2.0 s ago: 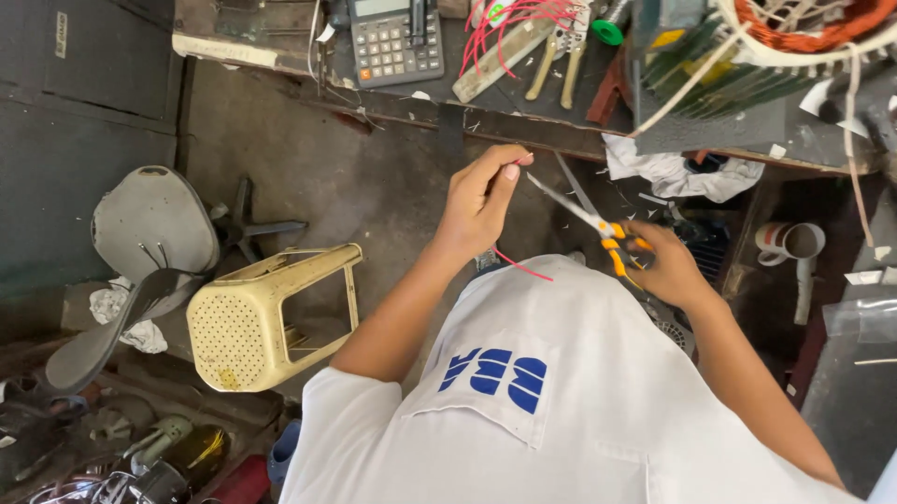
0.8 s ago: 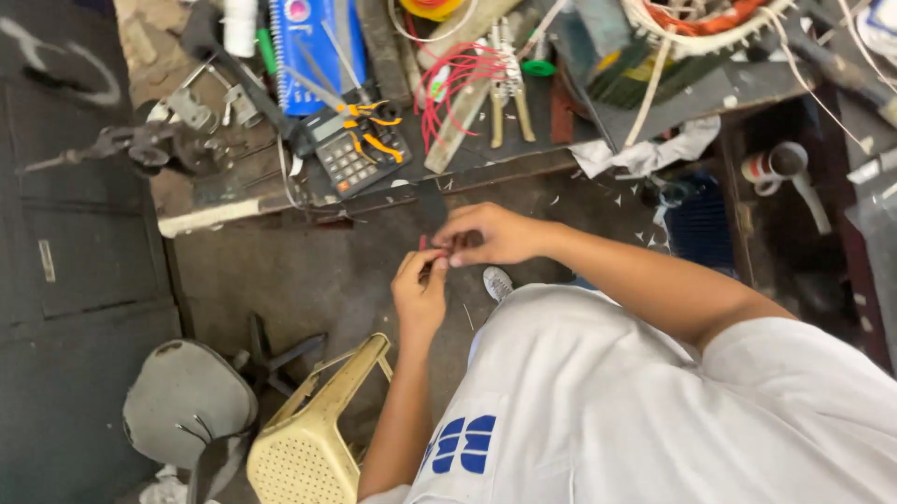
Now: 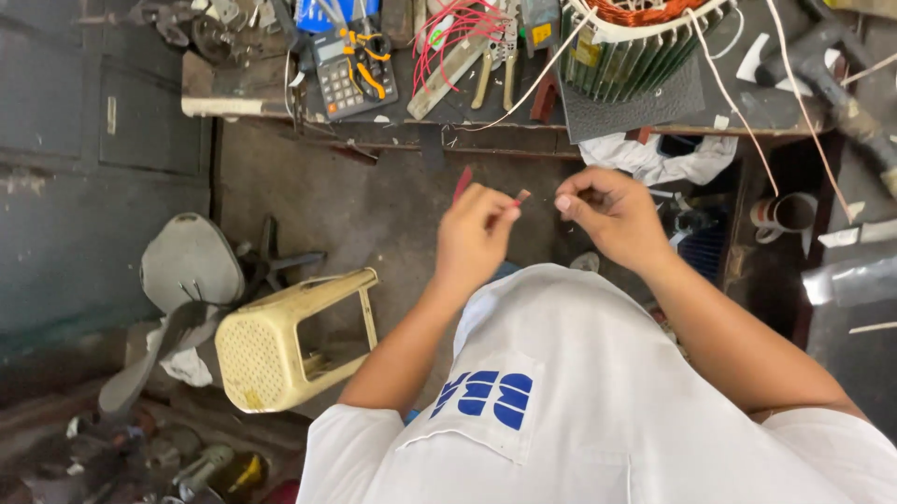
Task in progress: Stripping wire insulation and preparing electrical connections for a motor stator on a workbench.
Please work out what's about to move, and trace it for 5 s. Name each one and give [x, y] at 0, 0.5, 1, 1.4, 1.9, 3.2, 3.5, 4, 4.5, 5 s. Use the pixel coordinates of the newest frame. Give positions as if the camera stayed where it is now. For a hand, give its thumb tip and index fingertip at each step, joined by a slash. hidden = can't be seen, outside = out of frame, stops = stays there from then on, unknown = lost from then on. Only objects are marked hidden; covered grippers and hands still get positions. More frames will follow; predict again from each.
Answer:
short red wire: [464, 182] [451, 194] [470, 125] [474, 131] [476, 133] [452, 253] [452, 250] [457, 250] [441, 174] [433, 168]
white-sleeved copper stator lead: [537, 81] [563, 53] [555, 51] [560, 54] [523, 110] [580, 34] [581, 32] [583, 35] [577, 21] [572, 17]
left hand: [515, 207]/[509, 208] [483, 147]/[482, 151] [474, 146]/[476, 137] [468, 140]/[471, 139] [466, 141]/[466, 144] [465, 132]/[468, 134] [460, 132]/[470, 130] [437, 141]/[449, 170] [476, 110]/[477, 122] [388, 160]/[407, 144]
right hand: [560, 196]/[561, 192] [490, 131]/[480, 116] [475, 116]/[481, 119] [487, 123]/[489, 121] [507, 112]/[503, 103] [499, 125]/[501, 120] [497, 107]/[508, 123] [497, 111]/[506, 121] [498, 98]/[510, 107] [494, 89]/[500, 99]

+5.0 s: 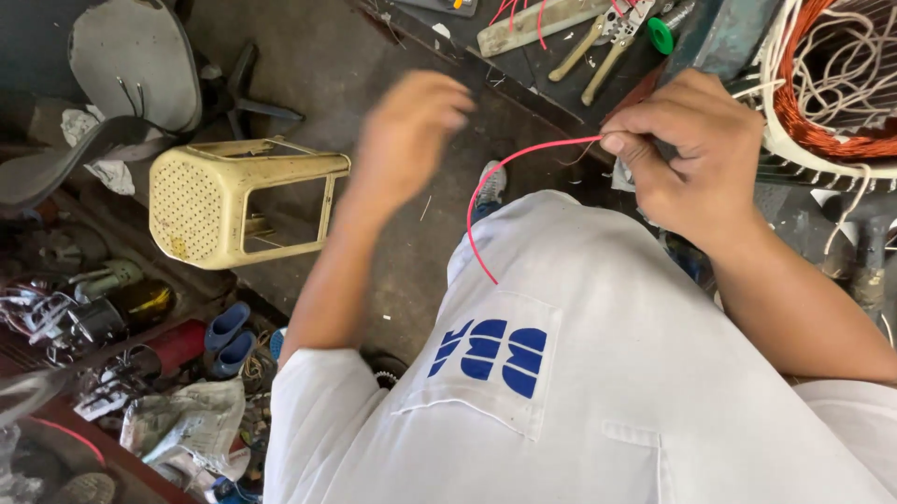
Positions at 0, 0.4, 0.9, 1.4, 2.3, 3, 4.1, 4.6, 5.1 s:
short red wire: [491, 171] [518, 110] [471, 227] [515, 148] [500, 249] [504, 257] [501, 247] [493, 252] [505, 232]
white-sleeved copper stator lead: [740, 94] [745, 91] [724, 100] [739, 98] [742, 104] [742, 112] [669, 126] [597, 144] [606, 146]
left hand: [445, 133]/[475, 126] [554, 151]/[564, 119] [602, 93]/[591, 104] [603, 197]/[581, 192] [590, 136]/[611, 129] [589, 151]/[588, 156] [573, 147]/[580, 154] [565, 149]/[570, 160] [565, 128]/[575, 136]
right hand: [607, 124]/[607, 141] [602, 112]/[608, 124] [621, 131]/[626, 147] [589, 138]/[596, 147] [602, 144]/[610, 147] [608, 141]/[613, 159] [601, 178]/[585, 177] [589, 109]/[594, 119] [593, 105]/[603, 124]

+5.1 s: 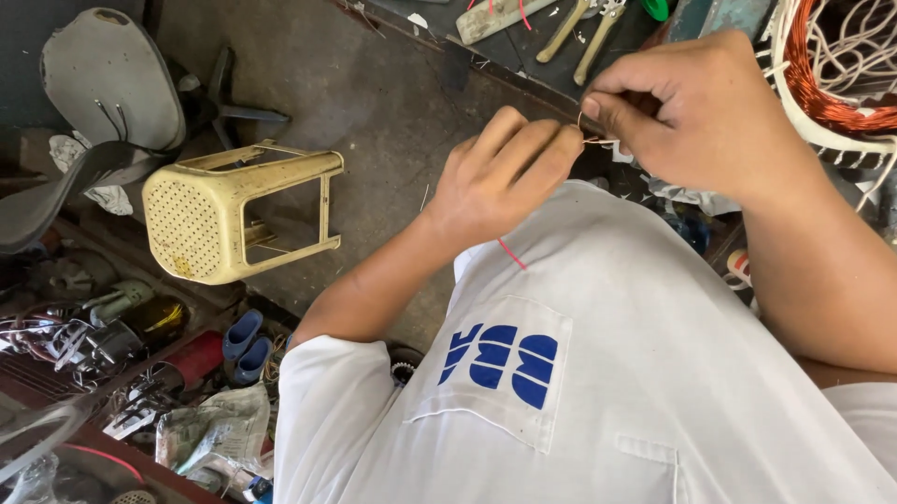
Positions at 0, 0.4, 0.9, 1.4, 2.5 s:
short red wire: [505, 246] [537, 197] [585, 125] [492, 220] [491, 241]
white-sleeved copper stator lead: [605, 141] [657, 119] [597, 125] [583, 140] [660, 116]
left hand: [558, 130]/[570, 137] [570, 119]/[572, 126] [571, 112]/[575, 116] [579, 140]/[571, 152] [562, 132]/[569, 144]
right hand: [587, 94]/[600, 114] [606, 103]/[607, 47] [597, 115]/[601, 128] [590, 130]/[599, 129] [593, 163]/[587, 162]

